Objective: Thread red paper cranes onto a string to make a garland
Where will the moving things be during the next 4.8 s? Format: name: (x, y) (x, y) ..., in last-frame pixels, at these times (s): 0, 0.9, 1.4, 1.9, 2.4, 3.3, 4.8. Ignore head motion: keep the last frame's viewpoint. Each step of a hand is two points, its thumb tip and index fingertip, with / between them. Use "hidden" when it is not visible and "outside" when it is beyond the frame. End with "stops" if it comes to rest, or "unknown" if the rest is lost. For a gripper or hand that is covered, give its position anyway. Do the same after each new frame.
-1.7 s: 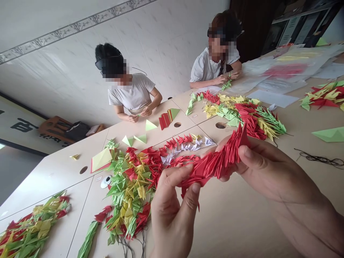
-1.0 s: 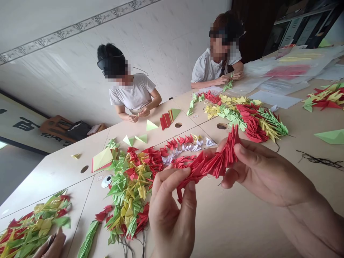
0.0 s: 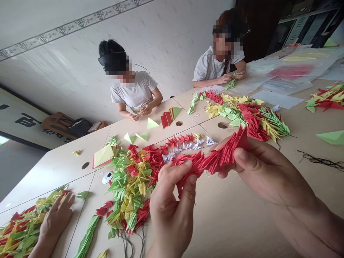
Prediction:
red paper crane garland on dark string: (211, 161) (205, 165) (219, 152) (218, 153) (223, 154) (215, 166) (216, 213)
left hand: (192, 179)/(191, 165) (193, 180)/(187, 172) (202, 189)/(191, 162) (189, 182)/(195, 167) (202, 185)/(196, 177) (210, 188)/(197, 168) (193, 207)/(188, 198)
right hand: (233, 149)/(217, 152) (217, 163)/(211, 156) (238, 135)/(225, 135) (240, 131)/(226, 136) (247, 139)/(233, 140) (233, 157)/(222, 154) (250, 222)/(234, 206)

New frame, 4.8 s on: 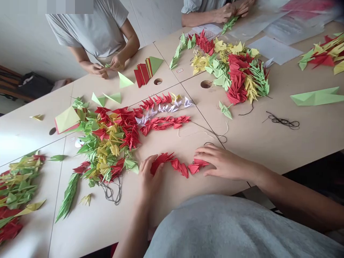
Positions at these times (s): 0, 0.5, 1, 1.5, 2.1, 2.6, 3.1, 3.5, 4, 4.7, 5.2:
red paper crane garland on dark string: (179, 166) (177, 156) (171, 155) (172, 154) (172, 154) (171, 154) (171, 158) (167, 159) (178, 161) (184, 158) (182, 161)
left hand: (161, 163)/(158, 156) (153, 163)/(153, 157) (156, 160)/(156, 155) (156, 160)/(156, 155) (158, 162)/(159, 157) (158, 162)/(159, 158) (159, 164)/(158, 157) (159, 164)/(157, 156) (152, 171)/(156, 158) (164, 172)/(159, 157) (172, 167)/(172, 155)
right hand: (203, 170)/(194, 160) (205, 147)/(198, 146) (192, 148)/(187, 150) (188, 160)/(181, 155) (179, 168)/(169, 160) (178, 165)/(174, 158) (173, 165)/(169, 159) (166, 171)/(161, 162) (204, 158)/(195, 148) (217, 154)/(212, 146) (205, 142)/(200, 136)

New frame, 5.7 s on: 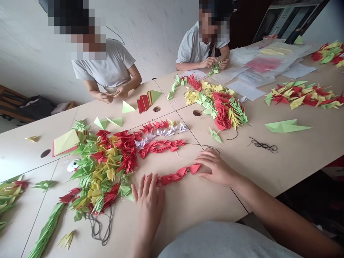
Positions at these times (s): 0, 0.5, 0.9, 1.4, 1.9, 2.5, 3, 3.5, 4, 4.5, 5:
red paper crane garland on dark string: (172, 177) (167, 178) (167, 178) (167, 178) (177, 160) (181, 163) (183, 169) (183, 181) (182, 186) stops
left hand: (159, 186)/(158, 175) (200, 193)/(200, 174) (200, 193)/(198, 176) (200, 192)/(199, 176) (201, 191)/(200, 179) (168, 175)/(168, 165) (154, 191)/(162, 182) (147, 205)/(155, 193) (157, 210)/(154, 190) (151, 210)/(149, 198) (150, 211)/(149, 206)
right hand: (198, 172)/(194, 162) (205, 163)/(201, 162) (206, 160)/(207, 164) (206, 160)/(206, 166) (208, 156)/(208, 162) (210, 160)/(210, 162) (217, 152)/(215, 153) (219, 151)/(219, 150) (231, 143)/(233, 141) (223, 148)/(226, 145) (223, 148)/(223, 146)

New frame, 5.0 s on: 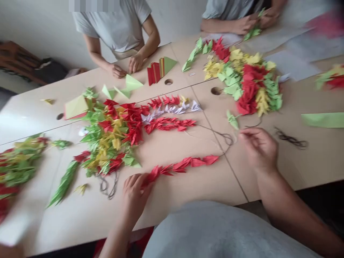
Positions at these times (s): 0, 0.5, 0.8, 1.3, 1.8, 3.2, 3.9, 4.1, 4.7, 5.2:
red paper crane garland on dark string: (182, 166) (171, 168) (172, 169) (174, 172) (174, 174) (159, 178) (156, 179) (172, 172) (171, 170) (170, 169)
single red paper crane: hidden hidden hidden hidden hidden hidden hidden (136, 193) (135, 196) (172, 190)
left hand: (151, 181)/(150, 176) (143, 183)/(141, 176) (143, 182)/(141, 176) (142, 184)/(142, 176) (144, 184)/(143, 177) (143, 185)/(145, 178) (143, 187)/(142, 178) (140, 195)/(137, 183) (135, 197)/(137, 189) (174, 197)/(173, 183)
right hand: (241, 134)/(241, 132) (217, 158)/(212, 157) (222, 157)/(222, 165) (244, 163)/(246, 168) (240, 170)/(234, 163) (171, 190)/(168, 179) (165, 189)/(156, 174) (204, 174)/(198, 157) (223, 173)/(220, 176) (217, 175)/(216, 181)

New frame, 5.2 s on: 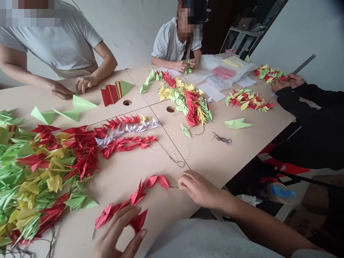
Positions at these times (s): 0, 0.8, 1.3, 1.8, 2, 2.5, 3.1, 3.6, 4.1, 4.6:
red paper crane garland on dark string: (135, 196) (131, 202) (125, 205) (124, 208) (119, 215) (120, 218) (100, 190) (102, 195) (104, 201) (104, 200)
single red paper crane: (139, 221) (165, 208) (153, 208) (157, 216) (161, 220) (97, 199) (101, 159) (122, 167) (126, 166) (122, 165)
left hand: (143, 230)/(140, 211) (173, 218)/(172, 202) (159, 218)/(160, 201) (166, 230)/(166, 214) (172, 240)/(173, 214) (82, 198)/(111, 173) (83, 160)/(100, 159) (130, 180)/(122, 169) (122, 178)/(107, 178) (116, 180)/(94, 178)
right hand: (183, 185)/(183, 191) (176, 194)/(172, 195) (178, 202)/(181, 206) (185, 194)/(185, 203) (179, 197)/(180, 209) (146, 196)/(154, 205) (127, 158)/(128, 172) (121, 175)/(134, 175) (134, 156)/(128, 171) (133, 154)/(128, 169)

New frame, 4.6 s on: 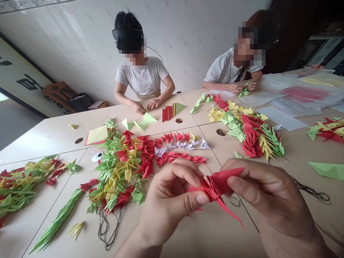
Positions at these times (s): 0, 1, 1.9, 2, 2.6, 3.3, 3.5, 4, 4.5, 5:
red paper crane garland on dark string: (198, 210) (197, 207) (200, 194) (200, 195) (200, 196) (200, 198) (200, 199) (210, 192) (207, 191) (203, 191)
single red paper crane: (216, 186) (198, 176) (201, 164) (201, 164) (203, 166) (205, 170) (206, 172) (207, 174) (203, 171) (199, 168)
left hand: (211, 198)/(199, 190) (206, 189)/(197, 168) (204, 175)/(200, 162) (207, 176)/(202, 163) (208, 177)/(204, 161) (210, 177)/(206, 165) (210, 180)/(206, 170) (211, 182)/(210, 170) (207, 178)/(209, 170) (202, 173)/(203, 164)
right hand: (223, 179)/(220, 192) (220, 176)/(216, 186) (211, 181)/(207, 188) (211, 181)/(205, 186) (210, 180)/(205, 186) (213, 179)/(215, 179) (211, 177)/(212, 180) (211, 177)/(212, 180) (211, 173)/(211, 177) (209, 174)/(207, 175)

